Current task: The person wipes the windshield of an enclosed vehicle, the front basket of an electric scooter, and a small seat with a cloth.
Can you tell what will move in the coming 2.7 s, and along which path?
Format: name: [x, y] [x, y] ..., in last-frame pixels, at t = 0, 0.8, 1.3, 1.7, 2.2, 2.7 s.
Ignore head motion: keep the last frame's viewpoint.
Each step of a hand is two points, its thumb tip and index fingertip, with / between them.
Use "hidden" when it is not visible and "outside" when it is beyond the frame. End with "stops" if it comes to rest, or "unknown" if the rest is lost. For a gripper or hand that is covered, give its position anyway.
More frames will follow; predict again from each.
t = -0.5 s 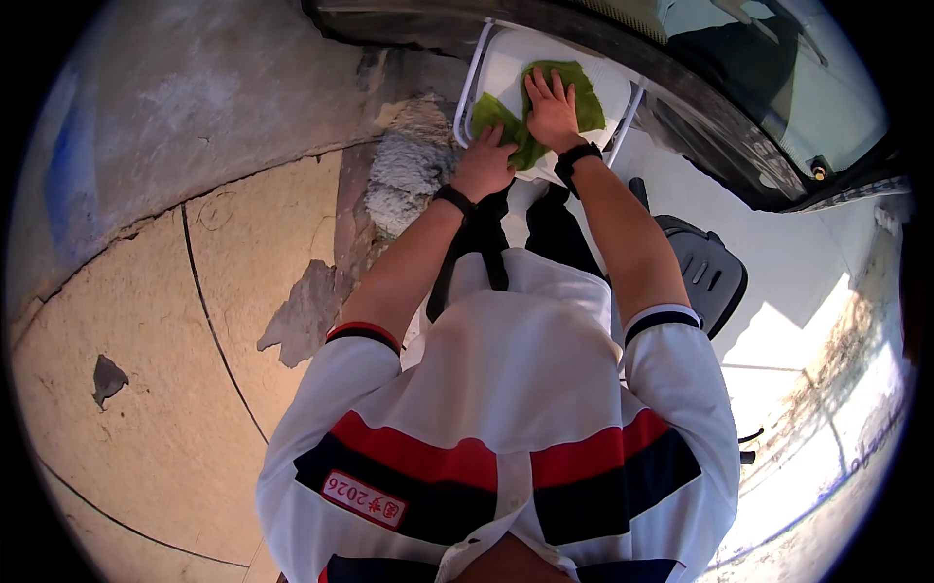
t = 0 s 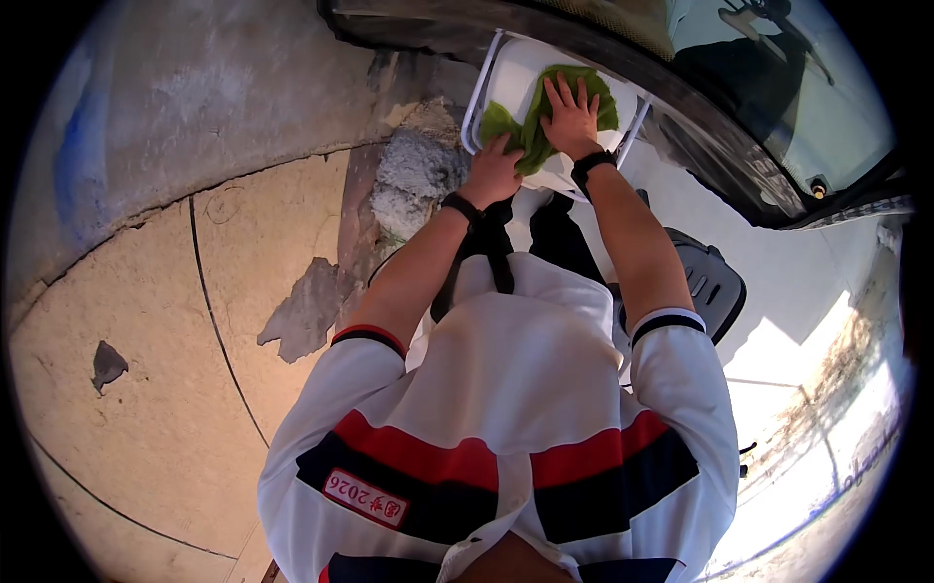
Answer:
green cloth: [546, 120] [549, 154] [559, 153] [560, 165] [551, 174] [506, 169]
left hand: [519, 176]/[519, 152] [529, 174]/[535, 154] [529, 172]/[535, 152] [535, 173]/[536, 163] [516, 164]/[515, 157] [457, 166]/[449, 167]
right hand: [543, 116]/[546, 79] [580, 175]/[579, 168] [602, 165]/[623, 143] [605, 186]/[607, 177] [601, 204]/[603, 199] [557, 189]/[558, 183]

